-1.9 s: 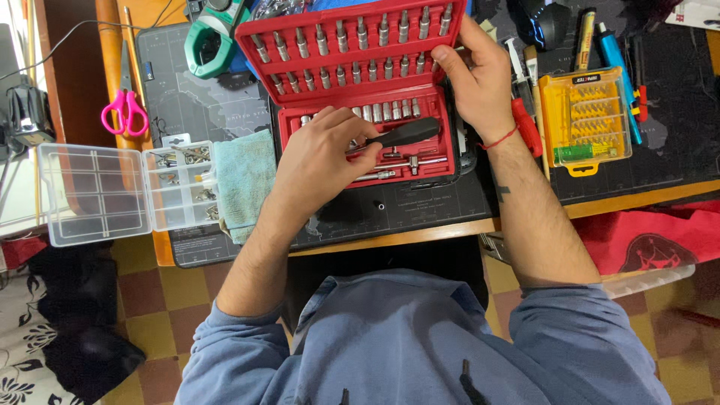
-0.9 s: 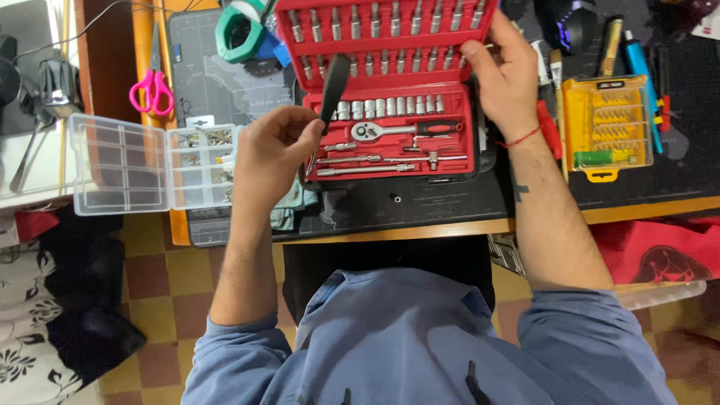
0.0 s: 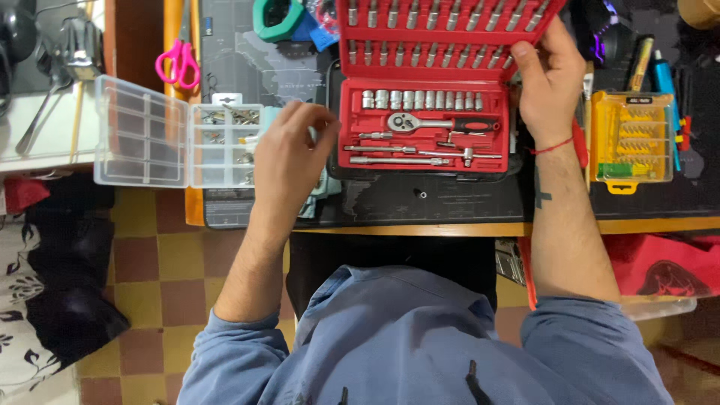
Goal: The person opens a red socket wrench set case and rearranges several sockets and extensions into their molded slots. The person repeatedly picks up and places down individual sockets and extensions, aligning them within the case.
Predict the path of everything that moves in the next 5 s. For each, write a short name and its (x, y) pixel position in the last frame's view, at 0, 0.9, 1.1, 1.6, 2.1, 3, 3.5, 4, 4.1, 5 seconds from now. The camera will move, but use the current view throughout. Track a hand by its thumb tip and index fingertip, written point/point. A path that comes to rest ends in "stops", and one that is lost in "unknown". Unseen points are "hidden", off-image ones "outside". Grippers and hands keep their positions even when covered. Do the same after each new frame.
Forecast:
small metal bit adapter: (446, 144) hidden hidden hidden (440, 160) (488, 167) stops
left hand: (335, 124)/(324, 125) (445, 138)/(455, 143) (438, 126)/(442, 135) (371, 103)/(373, 95) (464, 153)/(457, 153) (367, 85)/(379, 73) (349, 113)/(352, 121) (358, 124)/(372, 119) (356, 120)/(372, 117) (378, 133)/(391, 121)
right hand: (519, 38)/(524, 10) (520, 43)/(526, 11) (522, 43)/(524, 15) (518, 44)/(519, 23) (518, 46)/(521, 25) (517, 47)/(521, 25) (517, 41)/(517, 24) (519, 42)/(525, 12) (519, 42)/(526, 9) (519, 41)/(521, 13)

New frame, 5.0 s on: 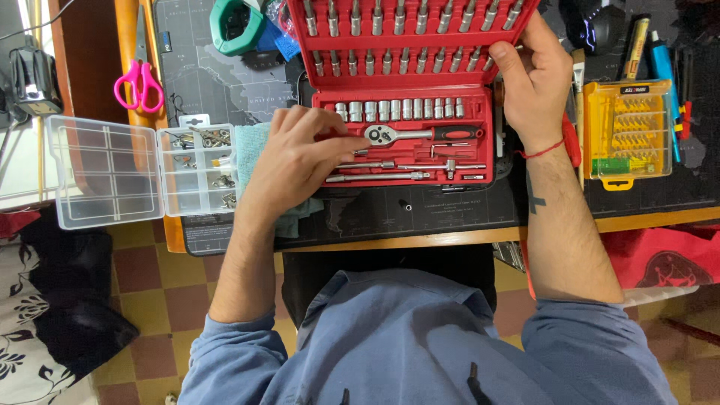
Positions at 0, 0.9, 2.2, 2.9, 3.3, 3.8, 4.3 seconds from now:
chrome universal joint: (359, 152) (345, 153) hidden (341, 134) stops
left hand: (351, 152)/(365, 137) (321, 152)/(356, 148) (346, 137)/(345, 133) (330, 133)/(329, 133) (331, 133)/(332, 130) (330, 133)/(333, 133) (311, 118)/(310, 116)

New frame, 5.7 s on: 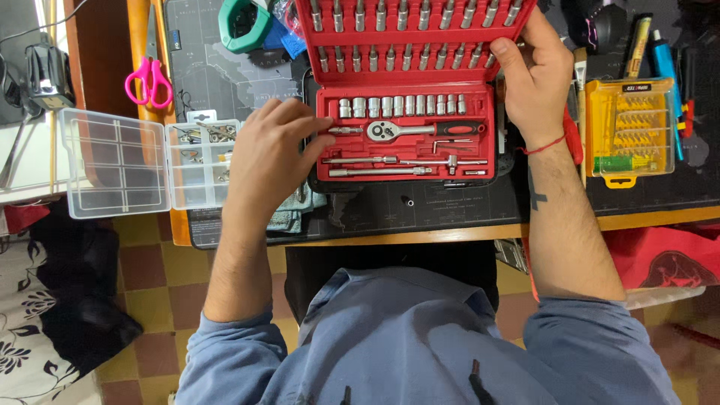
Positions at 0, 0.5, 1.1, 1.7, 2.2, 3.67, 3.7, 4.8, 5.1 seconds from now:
chrome universal joint: (345, 130) (334, 131) (362, 149) (350, 146) (344, 147) stops
left hand: (334, 137)/(330, 120) (326, 138)/(325, 129) (358, 149)/(360, 141) (307, 144)/(349, 139) (315, 113)/(314, 111) (307, 96)/(311, 64) (307, 95)/(311, 65) (332, 136)/(347, 128) (334, 136)/(350, 121)

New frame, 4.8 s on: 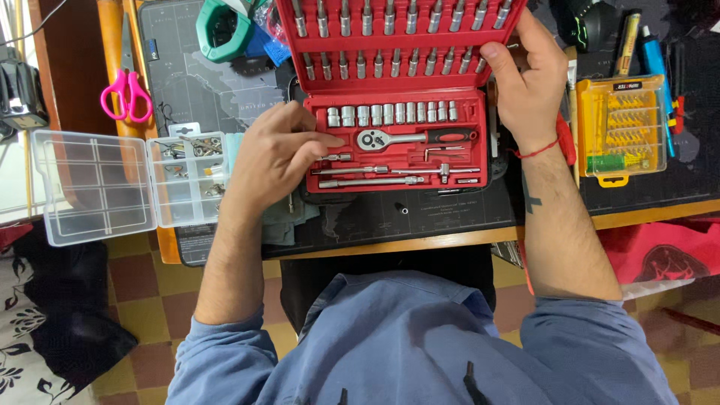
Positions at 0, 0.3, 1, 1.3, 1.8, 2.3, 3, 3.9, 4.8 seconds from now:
left hand: (321, 149)/(336, 138) (323, 149)/(339, 131) (313, 141)/(326, 141) (314, 141)/(326, 142) (311, 141)/(328, 140) (306, 142)/(323, 138) (304, 139)/(320, 119) (295, 126)/(303, 124) (305, 121)/(292, 59)

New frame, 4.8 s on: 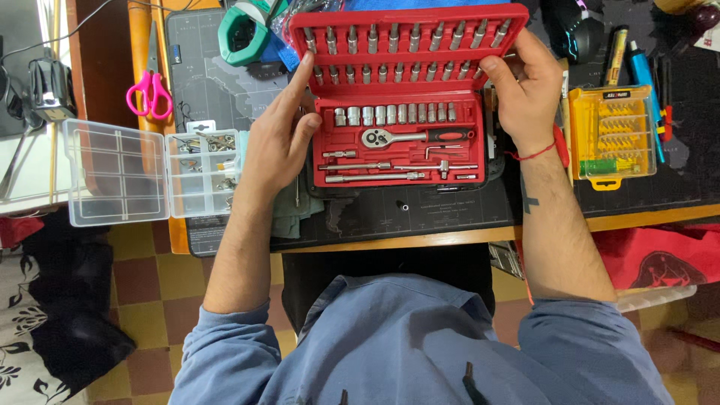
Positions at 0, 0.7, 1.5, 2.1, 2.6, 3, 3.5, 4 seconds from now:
red socket set case: (399, 96) (399, 96) (400, 94) (401, 95) (399, 103) (398, 115) (403, 126) (405, 143)
left hand: (315, 113)/(305, 58) (316, 115)/(314, 66) (315, 119)/(333, 105) (307, 116)/(325, 120) (289, 102)/(302, 110) (274, 101)/(285, 85) (290, 115)/(293, 63) (263, 129)/(305, 119)
right hand: (487, 56)/(493, 24) (486, 53)/(490, 25) (486, 52)/(489, 26) (506, 47)/(491, 24) (494, 59)/(493, 43) (492, 74)/(493, 58) (504, 73)/(496, 57) (503, 129)/(505, 102)

